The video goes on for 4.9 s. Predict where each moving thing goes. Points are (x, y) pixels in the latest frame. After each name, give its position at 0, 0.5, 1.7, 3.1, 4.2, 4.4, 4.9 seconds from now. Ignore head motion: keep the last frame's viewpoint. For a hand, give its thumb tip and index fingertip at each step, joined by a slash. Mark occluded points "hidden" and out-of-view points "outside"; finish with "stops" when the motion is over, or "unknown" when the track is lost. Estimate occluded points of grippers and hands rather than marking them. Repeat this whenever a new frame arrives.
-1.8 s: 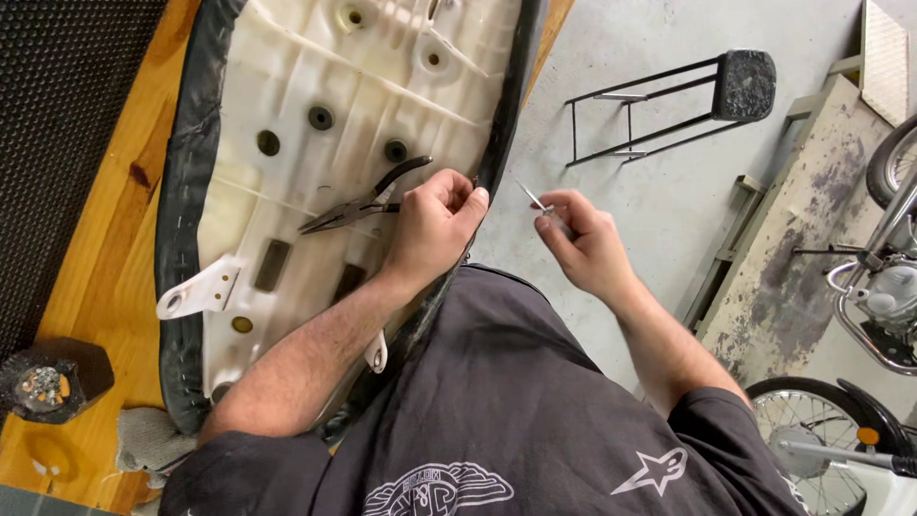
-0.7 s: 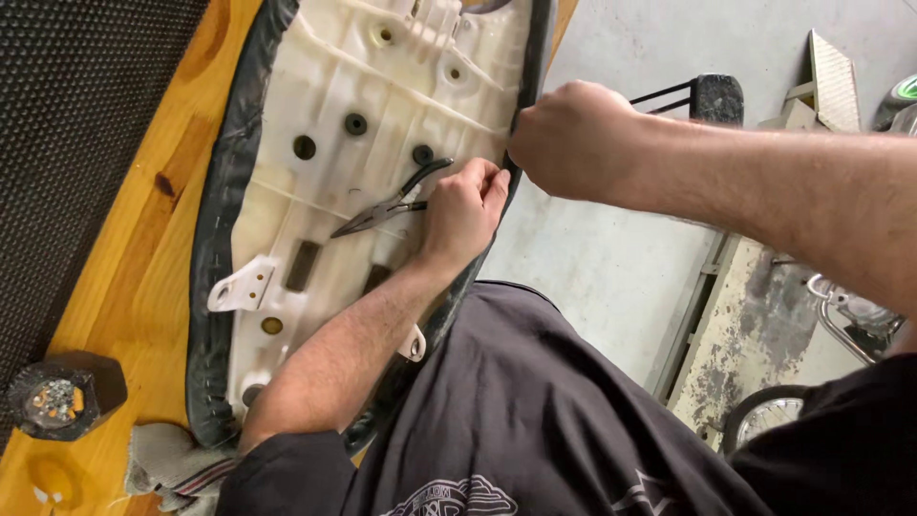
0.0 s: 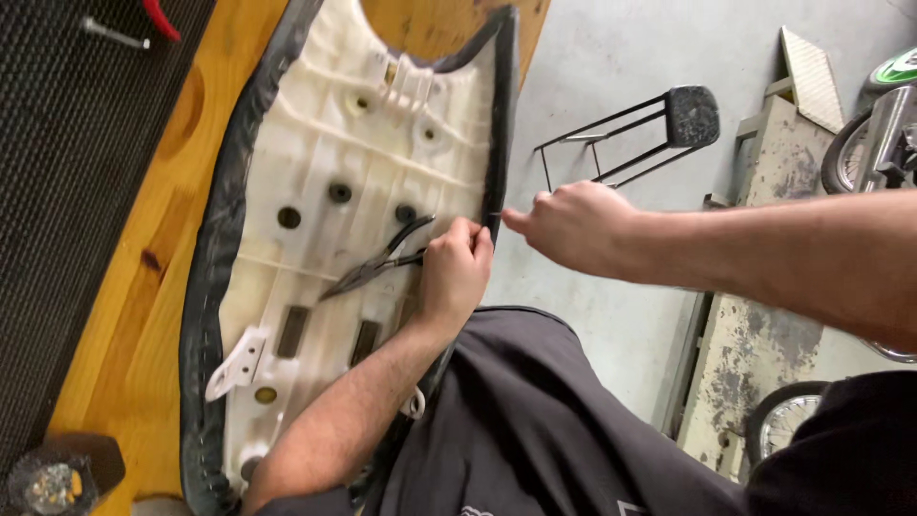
small screwdriver with clear handle and orange cap: (507, 215) hidden (530, 225) (513, 221) (553, 247) (562, 226) (530, 192)
left hand: (485, 231)/(482, 236) (490, 235)/(488, 242) (503, 232)/(497, 236) (495, 224)/(496, 218) (485, 206)/(476, 207) (488, 205)/(479, 206) (507, 217)/(484, 173)
right hand: (538, 231)/(532, 224) (536, 225)/(533, 231) (557, 246)/(528, 228) (532, 233)/(513, 218) (544, 262)/(536, 237) (567, 247)/(551, 224) (554, 200)/(535, 195)

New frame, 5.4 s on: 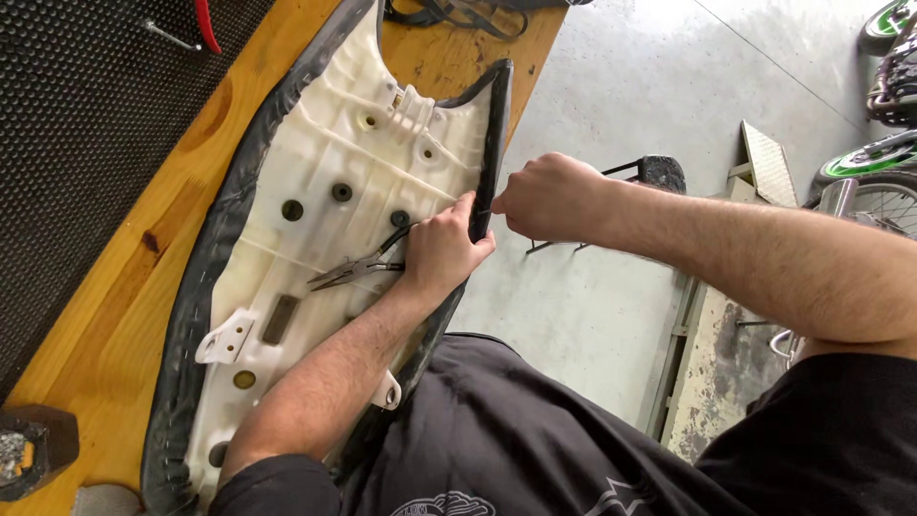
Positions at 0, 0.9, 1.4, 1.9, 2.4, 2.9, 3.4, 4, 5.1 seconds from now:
small screwdriver with clear handle and orange cap: (496, 209) (493, 211) hidden hidden hidden (494, 216) (494, 218) (494, 219) (535, 213)
right hand: (507, 212)/(530, 217) (512, 216)/(526, 222) (504, 223)/(504, 227) (507, 208)/(527, 220) (500, 219)/(515, 229) (518, 227)/(510, 228) (522, 228)/(518, 231) (521, 241)/(506, 233) (541, 230)/(533, 212)

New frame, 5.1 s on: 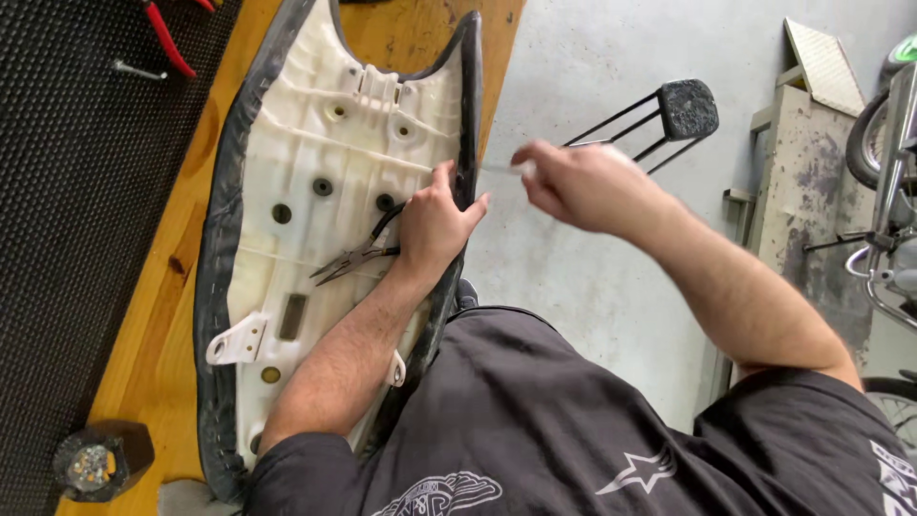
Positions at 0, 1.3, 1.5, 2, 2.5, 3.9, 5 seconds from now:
small screwdriver with clear handle and orange cap: (521, 169) (383, 162) (384, 168) (388, 157) stops
black-handled needle-nose pliers: (358, 257) (358, 257) (362, 252) (391, 200) (546, 123) (513, 177) (504, 215)
left hand: (485, 197)/(451, 165) (504, 267)/(462, 263) (508, 275)/(464, 278) (536, 239)/(505, 263) (407, 133)/(419, 167) (484, 187)/(484, 176) (466, 191)/(461, 175)
right hand: (525, 185)/(516, 169) (397, 232)/(390, 226) (399, 253)/(389, 235) (406, 230)/(400, 219) (545, 160)/(523, 160) (519, 182)/(551, 170) (513, 226)/(527, 250)

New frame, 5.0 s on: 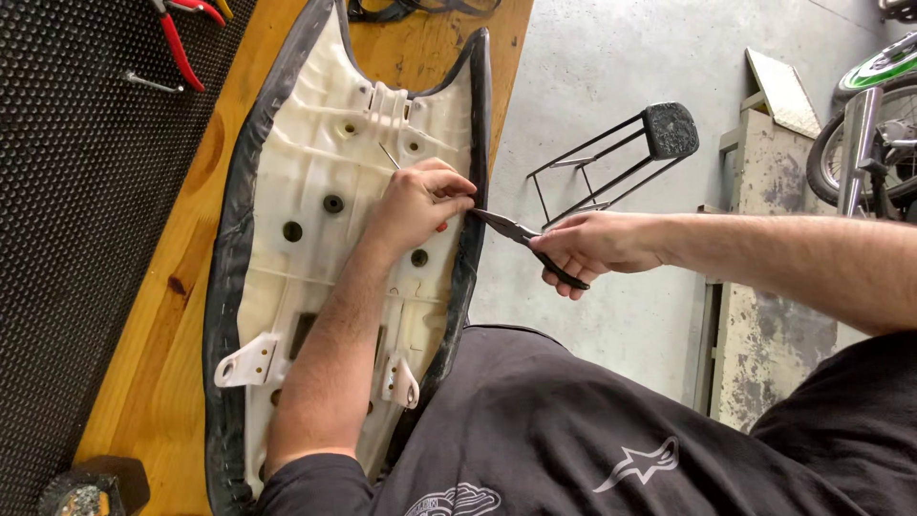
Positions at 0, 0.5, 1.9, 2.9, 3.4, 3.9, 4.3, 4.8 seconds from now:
black-handled needle-nose pliers: (524, 235) (520, 229) (515, 187) (525, 198) (514, 200) (512, 204) (501, 188) (515, 182)
left hand: (479, 211)/(474, 195) (472, 211)/(472, 198) (478, 209)/(472, 182) (461, 201)/(452, 171) (466, 195)/(462, 182) (466, 203)/(456, 181) (460, 188)/(456, 172) (452, 182)/(451, 176)
right hand: (527, 245)/(542, 269) (520, 239)/(534, 264) (521, 197)/(556, 225) (532, 203)/(544, 242) (519, 207)/(536, 226) (519, 210)/(553, 229) (508, 196)/(532, 228) (526, 202)/(553, 225)

